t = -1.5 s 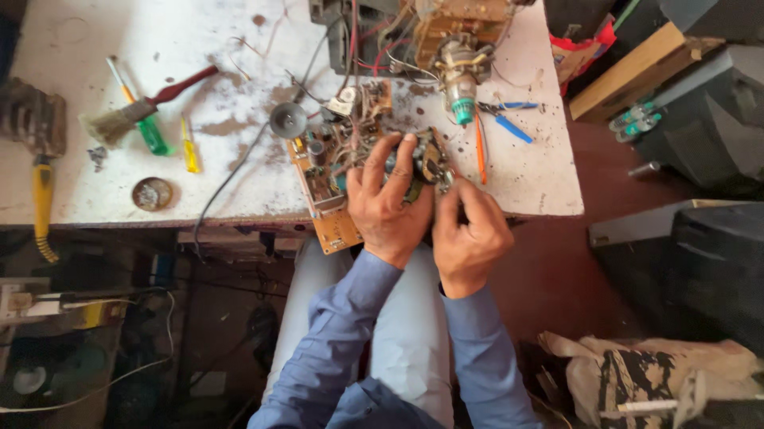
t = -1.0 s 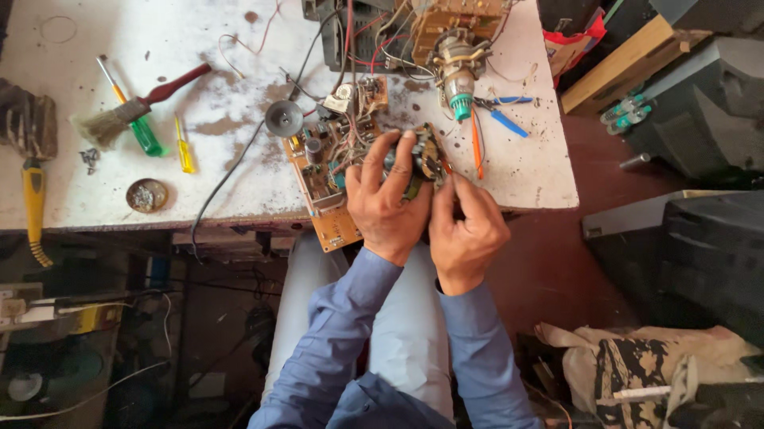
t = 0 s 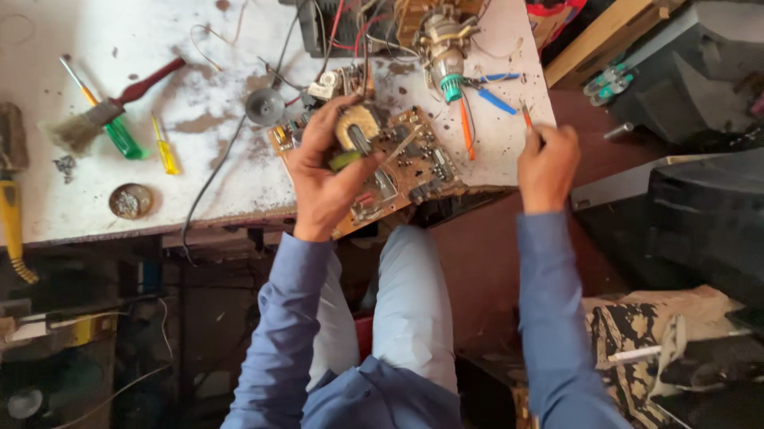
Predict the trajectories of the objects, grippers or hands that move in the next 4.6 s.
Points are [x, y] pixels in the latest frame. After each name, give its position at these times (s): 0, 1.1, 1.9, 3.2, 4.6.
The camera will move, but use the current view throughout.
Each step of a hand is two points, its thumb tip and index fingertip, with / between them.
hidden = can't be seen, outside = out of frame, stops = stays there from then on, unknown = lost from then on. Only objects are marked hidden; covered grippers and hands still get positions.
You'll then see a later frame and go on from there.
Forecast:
grey flyback transformer: [356, 133] [360, 137] [358, 142] [248, 175] [249, 196]
orange toothbrush: [467, 129] [416, 167] [362, 179] [413, 253] [383, 224]
left hand: [377, 155]/[354, 99] [373, 166]/[361, 111] [368, 165]/[356, 113] [266, 198]/[227, 159] [267, 218]/[223, 193]
right hand: [527, 130]/[531, 127] [427, 179]/[438, 171] [393, 183]/[404, 189] [411, 253]/[419, 245] [370, 214]/[387, 206]

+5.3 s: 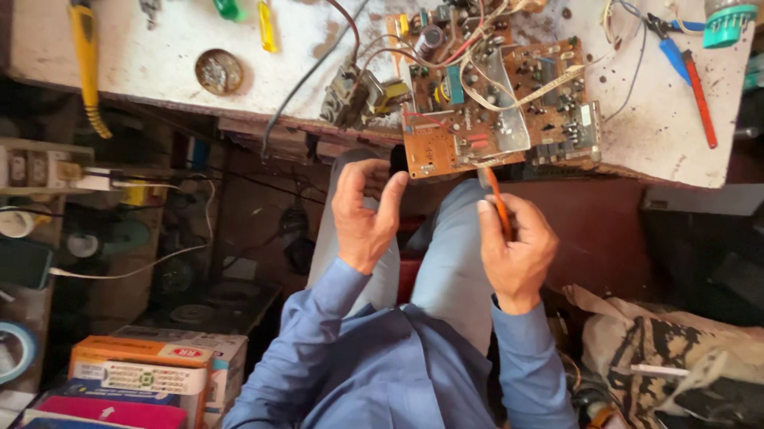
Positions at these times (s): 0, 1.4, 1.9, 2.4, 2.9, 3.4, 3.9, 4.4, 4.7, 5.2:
grey flyback transformer: [351, 97] [354, 107] stops
orange toothbrush: [500, 207] [471, 185] [484, 188] [496, 189] [481, 151] [490, 155] [512, 186] [505, 194] [509, 214] [487, 177]
left hand: [400, 173]/[382, 165] [394, 125]/[366, 83] [396, 120]/[378, 90] [390, 170]/[352, 159] [430, 175]/[428, 168] [429, 173]/[425, 170] [424, 177]/[427, 168] stops
right hand: [487, 201]/[496, 197] [456, 163]/[463, 153] [471, 194]/[481, 181] [495, 206]/[507, 194] [486, 164]/[489, 159] [490, 159]/[493, 156] [510, 201]/[517, 195] [508, 208]/[511, 201] [510, 226]/[518, 219] [479, 204]/[483, 208]

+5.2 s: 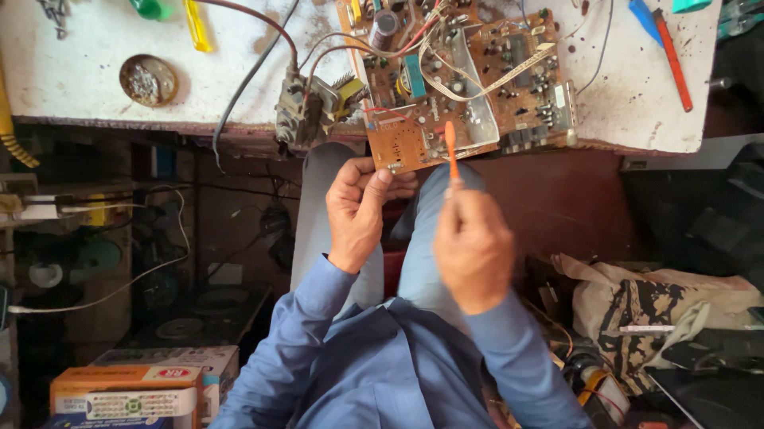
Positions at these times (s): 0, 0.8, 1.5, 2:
orange toothbrush: [454, 169] [456, 172] [506, 206] [510, 204]
right hand: [449, 199]/[453, 203] [450, 186]/[459, 168] [509, 226]/[523, 205] [509, 225]/[523, 200]

